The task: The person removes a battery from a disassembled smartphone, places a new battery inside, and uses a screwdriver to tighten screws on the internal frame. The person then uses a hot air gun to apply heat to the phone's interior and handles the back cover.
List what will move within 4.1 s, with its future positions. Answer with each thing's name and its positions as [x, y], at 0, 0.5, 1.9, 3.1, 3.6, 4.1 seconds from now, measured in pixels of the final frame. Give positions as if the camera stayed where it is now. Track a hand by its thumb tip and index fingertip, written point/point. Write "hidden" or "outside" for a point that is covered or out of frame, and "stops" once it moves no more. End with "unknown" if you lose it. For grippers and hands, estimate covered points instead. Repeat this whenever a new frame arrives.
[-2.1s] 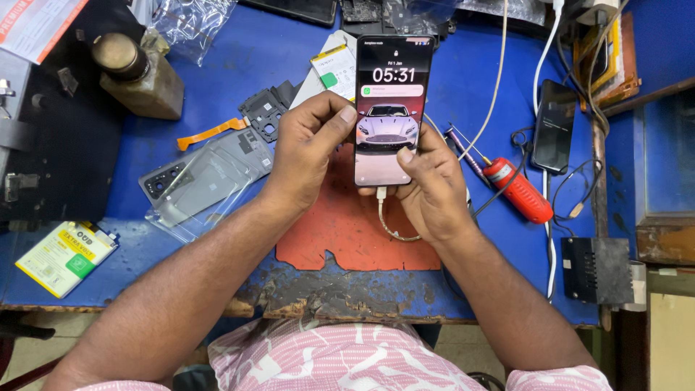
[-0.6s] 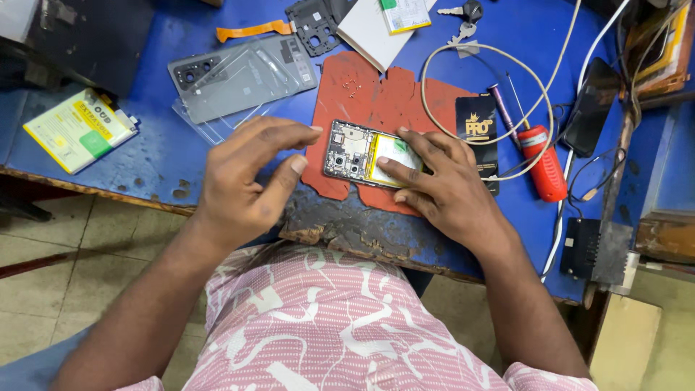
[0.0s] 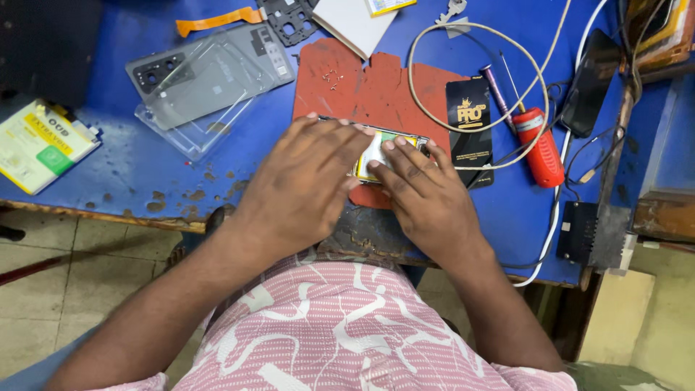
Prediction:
opened smartphone: [378, 154] [373, 156] [356, 170] stops
left hand: [351, 182]/[366, 132] [376, 199]/[395, 138] [317, 248]/[328, 225] [258, 219]/[263, 203] [261, 232]/[257, 213] [155, 199]/[122, 198]
right hand: [393, 191]/[373, 163] [387, 199]/[406, 166] [384, 206]/[391, 174] [387, 184]/[383, 181] [388, 191]/[385, 188] [387, 192]/[386, 191]

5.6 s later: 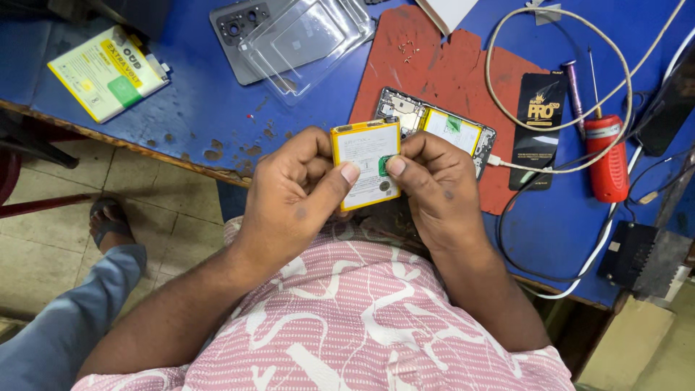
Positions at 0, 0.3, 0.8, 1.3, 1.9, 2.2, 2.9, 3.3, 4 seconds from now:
yellow-edged white phone battery: [368, 164] [371, 165] [370, 163] [370, 162] [367, 159] [369, 158] [369, 146] [390, 154] [381, 150]
left hand: [352, 169]/[348, 170] [351, 171]/[347, 174] [352, 169]/[349, 168] [351, 167]/[353, 163] [350, 165]/[349, 166] [350, 166]/[353, 160] [341, 157]/[353, 150] [363, 179]/[368, 147] [359, 137]/[357, 140]
right hand: [395, 162]/[397, 162] [398, 163]/[402, 166] [398, 159]/[399, 161] [398, 160]/[399, 159] [400, 160]/[397, 156] [401, 158]/[397, 150] [403, 157]/[397, 129] [368, 186]/[377, 136] [390, 170]/[379, 116]

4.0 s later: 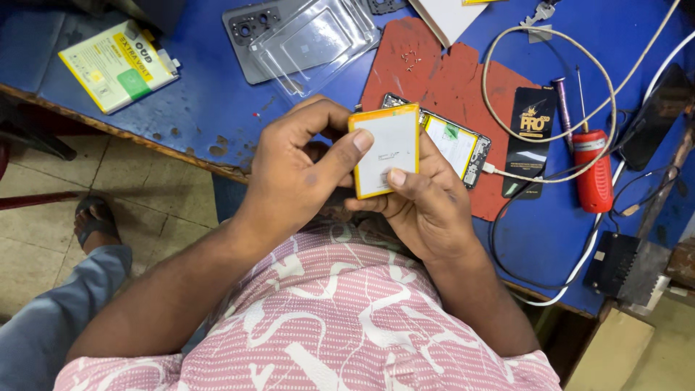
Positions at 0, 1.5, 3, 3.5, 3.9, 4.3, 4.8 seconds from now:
yellow-edged white phone battery: [386, 151] [378, 170] [372, 174] [354, 158] [343, 164] [340, 171] [340, 174]
left hand: [367, 136]/[364, 140] [367, 155]/[353, 161] [361, 155]/[355, 165] [340, 146]/[338, 145] [341, 175]/[336, 163] [339, 179]/[328, 170] [340, 184]/[327, 174]
right hand: [396, 170]/[385, 117] [391, 174]/[397, 156] [392, 173]/[387, 155] [367, 193]/[370, 179] [363, 196]/[364, 186] [357, 203]/[363, 193] [357, 204]/[361, 191]

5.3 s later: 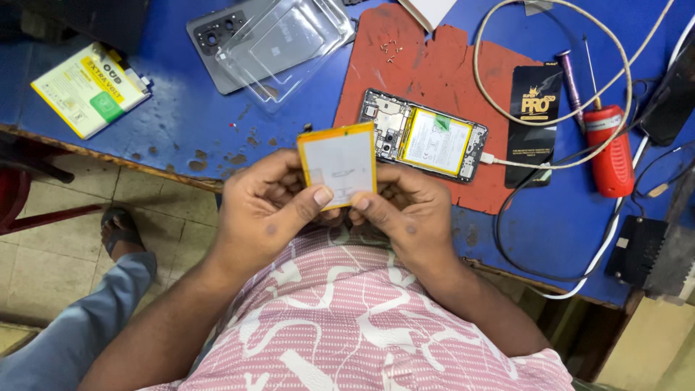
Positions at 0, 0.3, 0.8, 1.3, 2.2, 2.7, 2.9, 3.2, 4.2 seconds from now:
opened smartphone: [421, 135] [421, 135] [421, 135] [421, 135] [421, 135] [421, 135] [411, 148] [410, 153] [414, 172]
yellow-edged white phone battery: [339, 165] [347, 157] [359, 166] [375, 187] [62, 124] [89, 133] stops
left hand: [325, 190]/[328, 166] [320, 191]/[331, 155] [330, 201]/[344, 166] [345, 215]/[357, 194] [115, 153]/[67, 127] [275, 186]/[280, 157] [339, 154]/[353, 131] [333, 133]/[347, 102] [292, 16]/outside
right hand: [360, 197]/[357, 183] [381, 187]/[364, 170] [374, 190]/[373, 164] [396, 168]/[375, 168] [394, 181]/[391, 158] [492, 157]/[513, 114] [427, 187]/[451, 113] [420, 196]/[439, 120] [420, 214]/[441, 146]

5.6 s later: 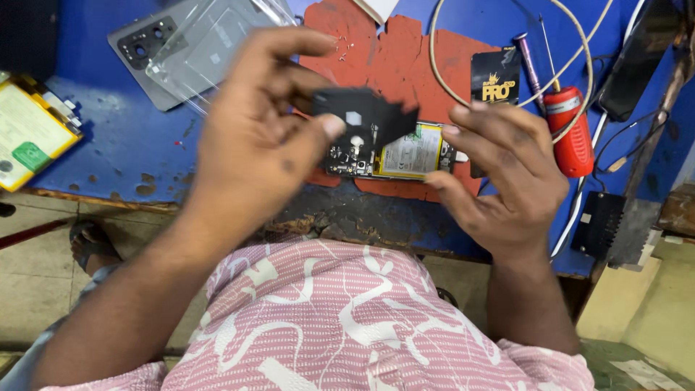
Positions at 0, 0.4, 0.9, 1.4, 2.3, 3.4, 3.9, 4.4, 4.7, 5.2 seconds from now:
opened smartphone: [391, 152] [391, 152] [370, 144] [368, 137] [363, 140] [379, 140] [383, 143] [380, 142] [388, 141] [398, 147]
black motherboard cover plate: [358, 122] [372, 157] [363, 146] [352, 144] [347, 147] [352, 146] [356, 145] [356, 143] [361, 141] [363, 144]
small purple screwdriver: [530, 71] [530, 71] [530, 71] [530, 71] [530, 71] [530, 71] [530, 71] [530, 71] [530, 71] [543, 56]
left hand: [336, 126]/[324, 46] [364, 150]/[367, 79] [301, 136]/[297, 91] [318, 170]/[321, 111] [329, 172]/[339, 96] [330, 168]/[341, 90] [335, 172]/[347, 93] [336, 170]/[348, 90] [345, 171]/[343, 74] [343, 177]/[345, 78]
right hand: [408, 182]/[435, 134] [369, 201]/[378, 146] [367, 191]/[368, 156] [353, 188]/[349, 159] [353, 186]/[345, 157] [397, 189]/[380, 168] [399, 166]/[382, 147] [397, 148]/[374, 120] [399, 148]/[372, 115] [517, 70]/[516, 44]

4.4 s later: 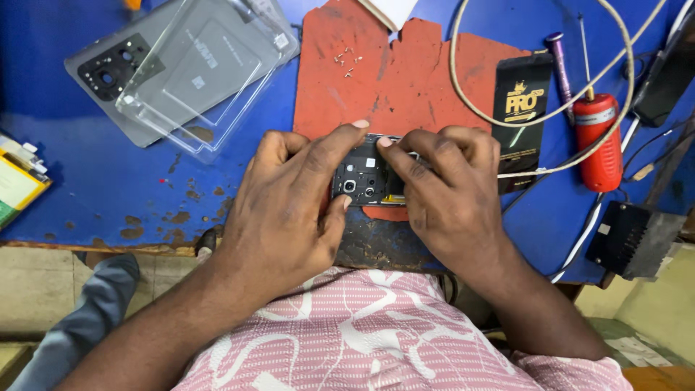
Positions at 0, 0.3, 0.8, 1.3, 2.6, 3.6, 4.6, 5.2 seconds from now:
opened smartphone: [393, 172] [402, 172] [416, 182] [426, 187] [403, 191] [415, 191] [411, 182] [409, 180]
black motherboard cover plate: [364, 171] [370, 170] [375, 178] [384, 182] [365, 188] [374, 179] [372, 173] [371, 172]
small purple screwdriver: [561, 74] [561, 74] [580, 59] [599, 43] [480, 95] [454, 186] [425, 157] [438, 159]
left hand: [341, 203]/[358, 119] [352, 203]/[353, 103] [349, 209]/[354, 106] [345, 195]/[346, 116] [353, 186]/[346, 139] [376, 192]/[362, 179] [385, 215]/[383, 173] [383, 214]/[383, 173]
right hand: [409, 170]/[384, 143] [412, 171]/[382, 139] [552, 82]/[557, 55] [603, 57]/[620, 24] [447, 102]/[526, 70] [421, 192]/[501, 170] [424, 175]/[443, 160] [404, 162]/[446, 138]

